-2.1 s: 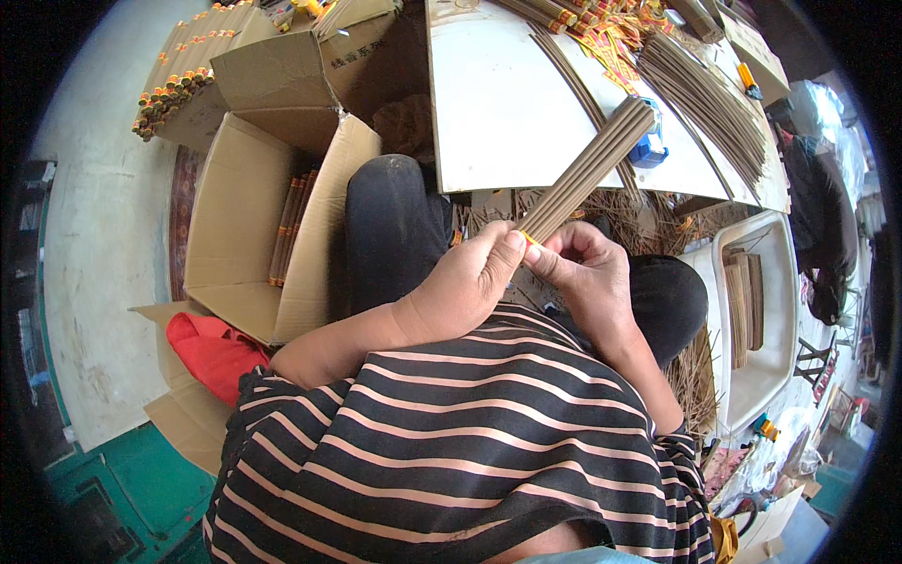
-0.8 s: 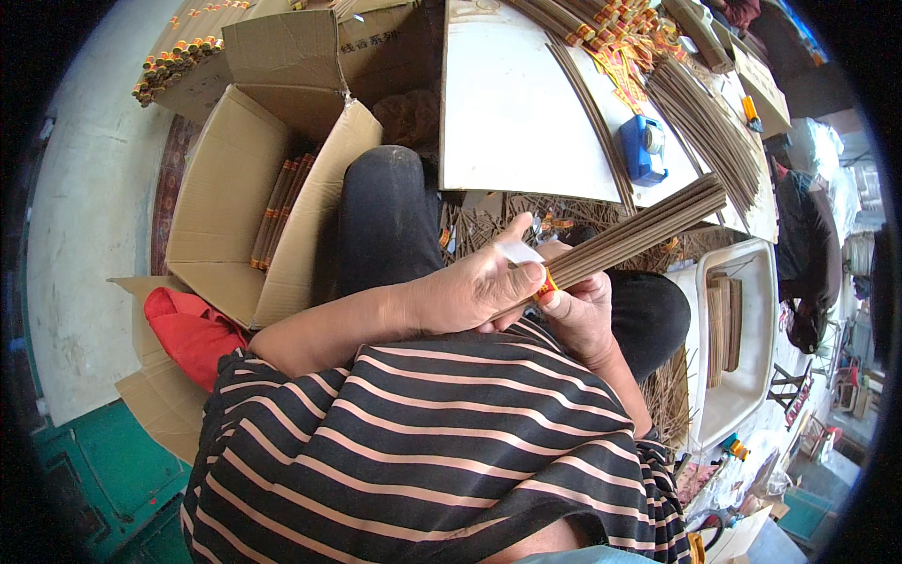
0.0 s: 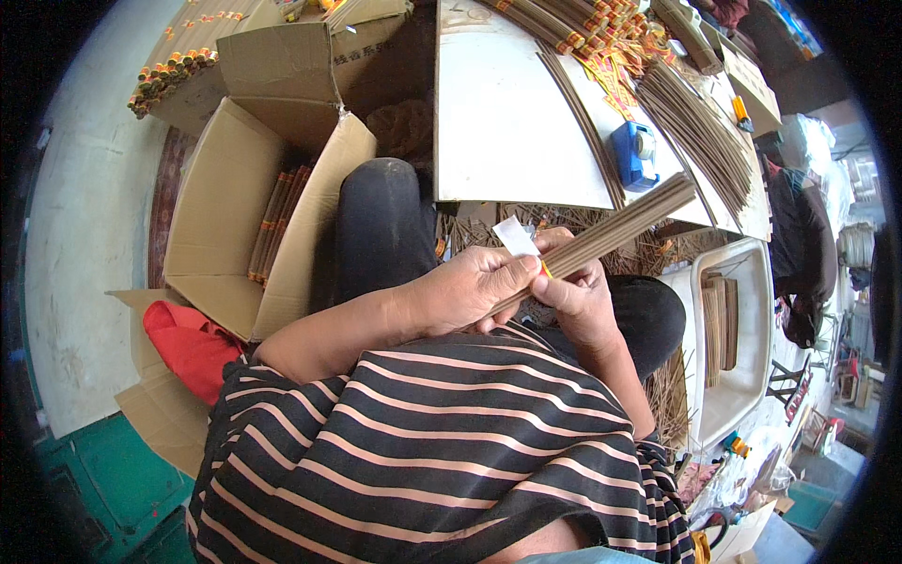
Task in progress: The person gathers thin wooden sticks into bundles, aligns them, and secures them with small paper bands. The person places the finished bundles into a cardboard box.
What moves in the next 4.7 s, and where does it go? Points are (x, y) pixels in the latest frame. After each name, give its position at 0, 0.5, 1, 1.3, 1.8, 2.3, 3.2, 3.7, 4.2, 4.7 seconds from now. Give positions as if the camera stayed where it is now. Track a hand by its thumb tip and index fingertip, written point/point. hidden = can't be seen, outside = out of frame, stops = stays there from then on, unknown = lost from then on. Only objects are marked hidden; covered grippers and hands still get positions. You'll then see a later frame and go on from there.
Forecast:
bundle of thin wooden sticks: (557, 264) (552, 251) (557, 236) (556, 237) (555, 210) (544, 212) (541, 221) (555, 210) (593, 196) (579, 149)
red and yellow paper band: (540, 266) (532, 254) (530, 251) (531, 260) (535, 240) (534, 223) (533, 232) (544, 219) (558, 217) (577, 151)
left hand: (535, 259)/(530, 304) (530, 264)/(520, 289) (531, 269)/(541, 218) (535, 275)/(544, 209) (517, 249)/(531, 190) (525, 247)/(533, 185) (536, 230)/(548, 239) (533, 201)/(551, 232) (560, 213)/(568, 225) (580, 150)/(585, 169)
right hand: (537, 281)/(531, 253) (541, 252)/(539, 254) (546, 240)/(541, 241) (546, 236)/(545, 235) (543, 207)/(539, 217) (537, 225)/(545, 201) (539, 249)/(554, 197) (613, 148)/(577, 123) (625, 117)/(624, 144) (669, 148)/(662, 148)

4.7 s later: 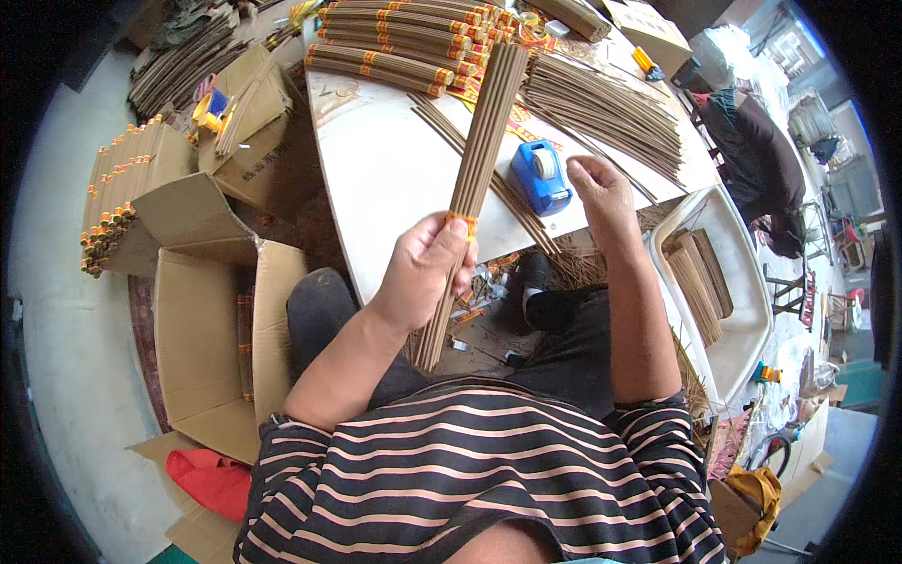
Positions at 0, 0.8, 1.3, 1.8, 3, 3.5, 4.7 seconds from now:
bundle of thin wooden sticks: (462, 219) (514, 129) (519, 132) (522, 134) (502, 146) (492, 230) (482, 241)
red and yellow paper band: (461, 223) (517, 124) (526, 120) (532, 118) (507, 139) (495, 225) (485, 236)
left hand: (461, 223)/(478, 234) (512, 115)/(525, 131) (525, 113)/(536, 135) (533, 111)/(540, 128) (503, 138)/(515, 150) (512, 245)/(523, 235) (499, 262)/(507, 243)
right hand: (568, 159)/(565, 158) (556, 186)/(554, 191) (565, 191)/(558, 194) (560, 200)/(558, 213) (580, 203)/(582, 211) (517, 241)/(519, 251) (499, 250)/(522, 242)

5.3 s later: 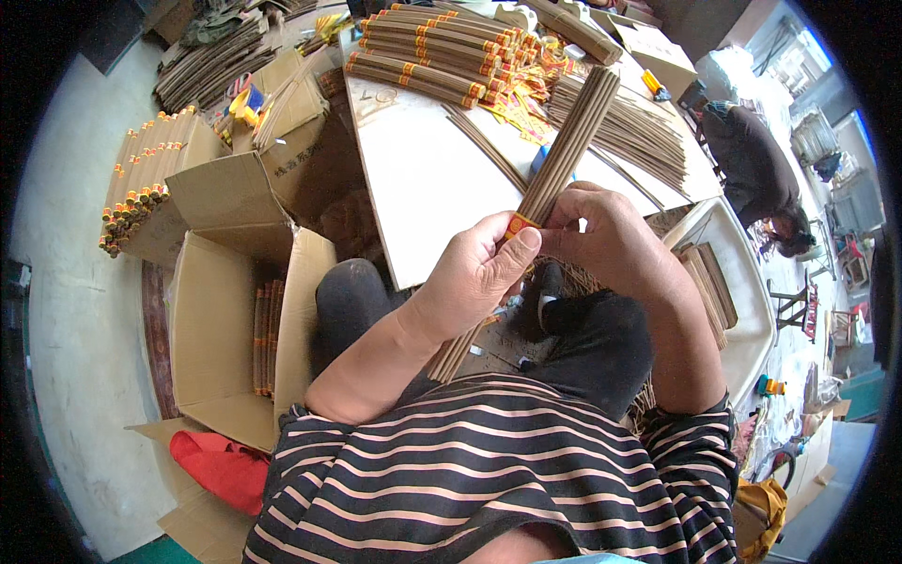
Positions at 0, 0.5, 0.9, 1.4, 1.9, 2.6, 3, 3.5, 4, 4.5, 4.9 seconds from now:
bundle of thin wooden sticks: (523, 226) (519, 226) (520, 224) (518, 221) (518, 223) (516, 220) (471, 151) (471, 139) (459, 143) (414, 152) (424, 184)
red and yellow paper band: (523, 226) (521, 221) (520, 221) (516, 228) (517, 230) (513, 234) (473, 156) (478, 149) (470, 175) (423, 165) (439, 200)
left hand: (535, 235)/(546, 245) (520, 220)/(542, 241) (520, 221)/(538, 240) (502, 214)/(529, 228) (493, 209)/(538, 198) (488, 208)/(537, 199) (451, 150)/(489, 145) (475, 151)/(487, 142) (494, 73)/(466, 45) (352, 34)/(343, 46) (359, 55)/(353, 69)
right hand: (537, 237)/(556, 230) (538, 242)/(557, 235) (531, 240)/(551, 232) (527, 243)/(540, 224) (525, 231)/(525, 225) (535, 225)/(518, 227) (518, 197)/(509, 205) (467, 229)/(482, 219) (443, 195)/(468, 174) (451, 250)/(465, 243) (473, 273)/(490, 268)

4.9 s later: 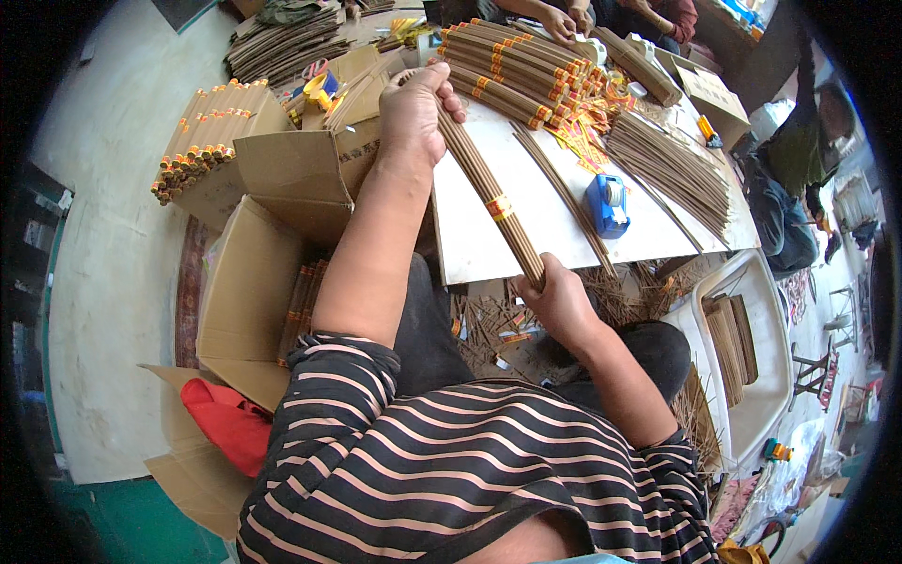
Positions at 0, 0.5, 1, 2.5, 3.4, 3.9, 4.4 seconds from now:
bundle of thin wooden sticks: (488, 190) (503, 186) (537, 180) (525, 177) (582, 255) (460, 407) (492, 389)
red and yellow paper band: (499, 207) (522, 224) hidden hidden hidden (432, 425) hidden
left hand: (445, 63)/(438, 74) (481, 35)/(464, 64) (590, 106)/(557, 85) (587, 152)/(559, 153) (612, 283)/(596, 244) (557, 351)/(565, 358) (536, 344)/(541, 366)
right hand: (517, 282)/(533, 281) (517, 286)/(535, 241) (501, 203)/(516, 166) (495, 216)/(507, 185) (601, 286)/(639, 207) (560, 316)/(560, 316) (542, 359)/(533, 333)

